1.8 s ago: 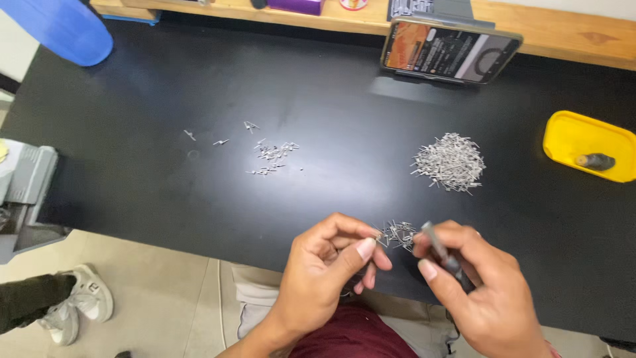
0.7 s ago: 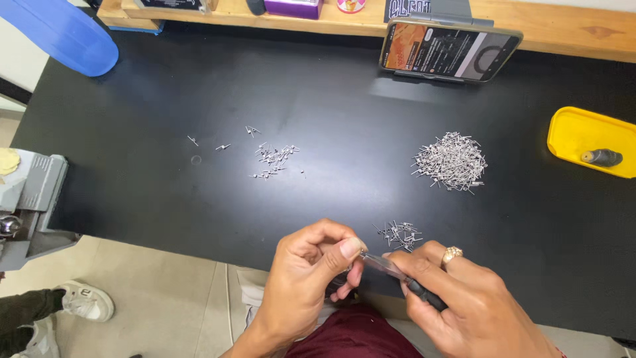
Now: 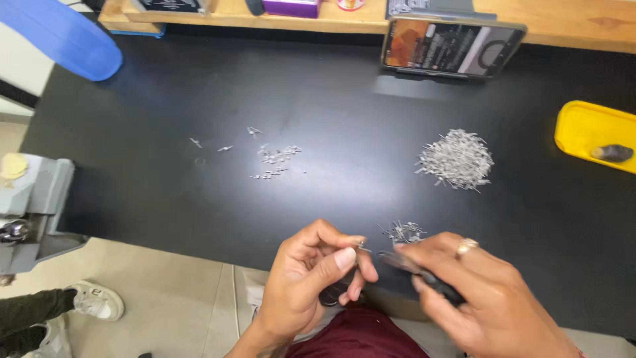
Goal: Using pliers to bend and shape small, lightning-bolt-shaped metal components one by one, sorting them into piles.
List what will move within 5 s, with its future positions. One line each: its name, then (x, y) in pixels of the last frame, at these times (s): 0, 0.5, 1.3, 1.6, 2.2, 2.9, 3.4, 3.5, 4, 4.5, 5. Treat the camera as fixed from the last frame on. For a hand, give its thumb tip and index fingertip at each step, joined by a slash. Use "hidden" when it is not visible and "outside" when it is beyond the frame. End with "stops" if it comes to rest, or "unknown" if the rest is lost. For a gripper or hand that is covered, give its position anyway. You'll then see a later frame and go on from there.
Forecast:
black-handled pliers: (421, 274) (474, 242) (425, 249) (466, 243) (449, 254) (447, 266) (418, 265) (418, 265) (418, 270) (420, 280) (412, 270)
black-handled pin tool with cream collar: (338, 283) (251, 222) (275, 219) (317, 230) (366, 274) (359, 275) (348, 279) (346, 270) (347, 264) (348, 282) (338, 276)
small lightning-bolt metal component: hidden hidden hidden (435, 237) (408, 264) (390, 247) (374, 238) (373, 235) (373, 242) (370, 254) (366, 253)
left hand: (350, 254)/(355, 251) (269, 206)/(253, 156) (293, 213)/(288, 194) (331, 232)/(334, 220) (402, 270)/(398, 268) (379, 251)/(382, 249) (367, 245)/(368, 243) (366, 241)/(367, 240) (369, 260)/(365, 245) (362, 257)/(368, 256) (360, 261)/(357, 257)
right hand: (420, 281)/(399, 255) (466, 249)/(461, 230) (438, 253)/(420, 243) (440, 242)/(445, 231) (418, 262)/(429, 257) (423, 269)/(421, 253) (414, 268)/(396, 250) (414, 268)/(396, 248) (415, 275)/(397, 251) (419, 281)/(394, 259) (414, 273)/(393, 246)

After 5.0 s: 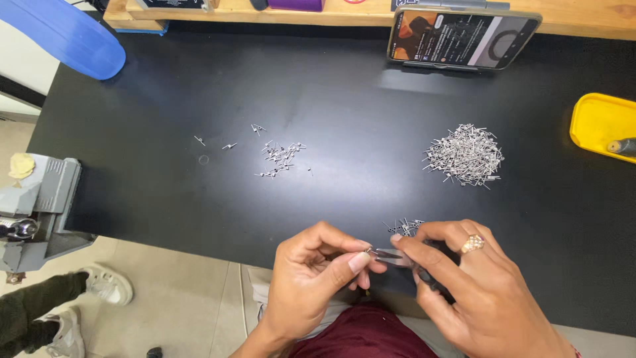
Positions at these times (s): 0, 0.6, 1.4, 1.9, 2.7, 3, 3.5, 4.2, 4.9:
black-handled pliers: (418, 268) (488, 265) hidden hidden (481, 244) (476, 247) (490, 254) (474, 274) (436, 274)
black-handled pin tool with cream collar: (343, 274) (278, 231) (281, 222) (283, 228) (334, 229) (362, 255) (392, 275) (366, 265) (357, 284)
small lightning-bolt metal component: (372, 251) (317, 216) (308, 177) stops
small lightning-bolt metal component: hidden hidden hidden hidden (453, 234) (452, 229) (431, 261) (398, 239) (389, 245)
left hand: (365, 259)/(362, 255) (314, 217)/(310, 217) (282, 192)/(298, 189) (291, 195)/(302, 193) (352, 216)/(361, 215) (377, 230)/(386, 222) (421, 270)/(426, 266) (386, 247)/(392, 243) (379, 256)/(391, 241)
right hand: (421, 271)/(399, 243) (473, 268)/(463, 248) unknown

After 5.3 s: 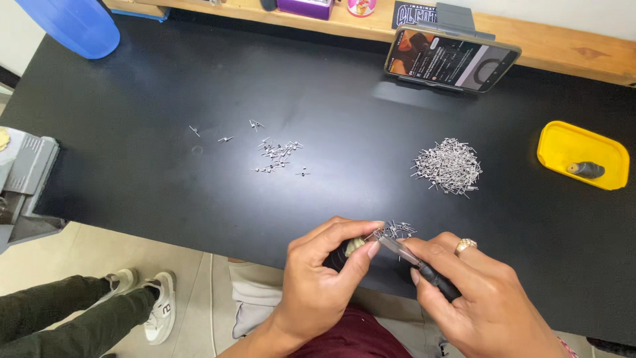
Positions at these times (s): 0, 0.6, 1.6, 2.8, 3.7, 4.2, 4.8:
black-handled pliers: (421, 267) (419, 275) (420, 282) (462, 255) (431, 246) (463, 262) (450, 266)
black-handled pin tool with cream collar: (347, 251) (346, 262) (350, 267) (287, 226) (358, 266) (377, 277) (384, 280)
small lightning-bolt metal component: (378, 235) (377, 245) (376, 253) hidden hidden hidden hidden
left hand: (374, 245)/(378, 228) (371, 258)/(369, 251) (379, 268)/(370, 249) (301, 210)/(305, 189) (385, 260)/(396, 240) (401, 274)/(401, 251) (403, 277)/(406, 258)
right hand: (417, 275)/(403, 247) (416, 280)/(398, 257) (421, 286)/(396, 265) (454, 263)/(451, 246) (432, 249)/(422, 242) (423, 271)/(438, 260) (419, 274)/(425, 256)

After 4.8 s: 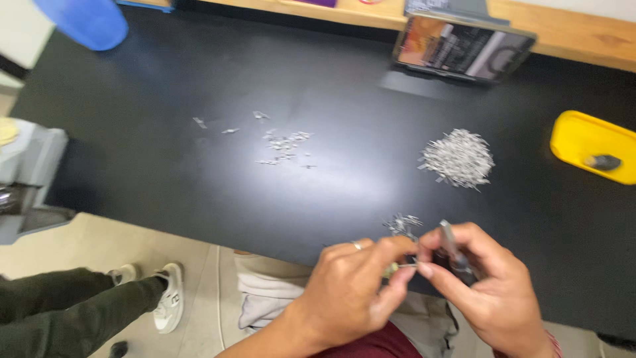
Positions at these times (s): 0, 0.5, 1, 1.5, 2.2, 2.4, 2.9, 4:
black-handled pliers: (457, 259) (430, 264) (422, 262) (426, 265) (425, 274) (423, 275) (421, 294) (297, 147)
black-handled pin tool with cream collar: (389, 271) (353, 269) (355, 271) (357, 261) (351, 261) (346, 259) (350, 290) (229, 212)
small lightning-bolt metal component: (414, 265) (379, 231) (380, 234) (380, 236) (377, 248) (378, 247) (368, 275) (238, 115)
left hand: (408, 269)/(411, 249) (370, 235)/(374, 233) (371, 237)/(375, 235) (381, 250)/(392, 232) (376, 259)/(371, 253) (382, 252)/(373, 249) (370, 268)/(374, 255) (248, 194)/(257, 171)
right hand: (424, 266)/(431, 248) (420, 268)/(410, 244) (418, 265)/(401, 244) (419, 272)/(408, 249) (419, 281)/(400, 258) (419, 280)/(400, 257) (418, 289)/(402, 277) (307, 157)/(298, 147)

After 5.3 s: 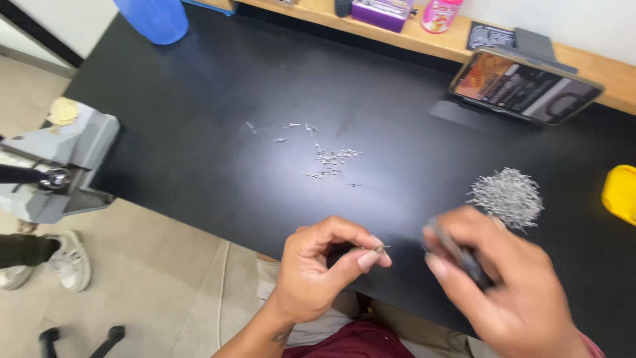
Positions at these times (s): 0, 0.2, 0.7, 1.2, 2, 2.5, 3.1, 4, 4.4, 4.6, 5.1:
black-handled pliers: (464, 259) (443, 290) (420, 311) (424, 330) (500, 297) (478, 286) (497, 283) (545, 318) (488, 302) (484, 302) (481, 306)
black-handled pin tool with cream collar: (345, 253) (332, 267) (336, 302) (341, 342) (278, 174) (393, 265) (427, 284) (418, 289) (413, 301) (413, 303) (405, 279)
small lightning-bolt metal component: (382, 248) (369, 272) (376, 312) (356, 348) hidden hidden hidden hidden hidden hidden hidden
small lightning-bolt metal component: hidden hidden hidden hidden hidden hidden hidden (447, 277) (429, 261) (430, 264) (424, 259)
left hand: (375, 254)/(374, 249) (366, 271)/(365, 264) (376, 311)/(373, 304) (353, 339)/(346, 322) (309, 167)/(283, 169) (402, 272)/(411, 254) (440, 288)/(450, 277) (451, 285)/(460, 280) (435, 270)/(439, 268) (435, 271)/(439, 272) (435, 279)/(439, 262)
right hand: (431, 261)/(427, 242) (436, 282)/(419, 259) (436, 298)/(407, 282) (433, 295)/(408, 288) (491, 289)/(481, 275) (489, 282)/(472, 276) (502, 279)/(488, 270) (507, 314)/(511, 293) (481, 306)/(470, 279) (477, 305)/(461, 282) (475, 313)/(462, 285)

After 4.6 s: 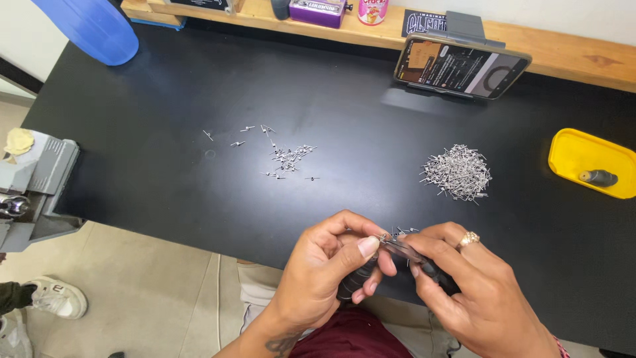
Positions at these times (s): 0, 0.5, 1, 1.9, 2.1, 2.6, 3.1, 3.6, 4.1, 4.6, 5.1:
black-handled pliers: (423, 264) (425, 269) (424, 273) (449, 282) (483, 255) (442, 256) (483, 248) (464, 271) (437, 267) (430, 279) (432, 289)
black-handled pin tool with cream collar: (358, 272) (351, 252) (352, 258) (333, 264) (275, 211) (312, 227) (404, 269) (379, 270) (368, 273) (367, 265) (363, 288)
small lightning-bolt metal component: (384, 239) (379, 235) (378, 245) (344, 253) (335, 224) (319, 169) stops
small lightning-bolt metal component: hidden hidden hidden hidden hidden hidden (438, 258) (404, 239) (394, 239) (389, 249) (385, 262)
left hand: (374, 240)/(380, 241) (377, 248)/(381, 233) (385, 256)/(374, 245) (340, 253)/(344, 247) (296, 206)/(297, 182) (333, 224)/(337, 193) (426, 266)/(430, 247) (396, 244)/(402, 241) (386, 242)/(389, 244) (383, 237)/(382, 251) (383, 270)/(367, 264)
right hand: (418, 267)/(402, 248) (421, 276)/(406, 252) (415, 279)/(403, 254) (443, 284)/(432, 263) (473, 262)/(469, 245) (449, 259)/(436, 245) (443, 262)/(459, 242) (446, 277)/(442, 249) (431, 270)/(420, 244) (430, 284)/(411, 258) (427, 290)/(407, 262)

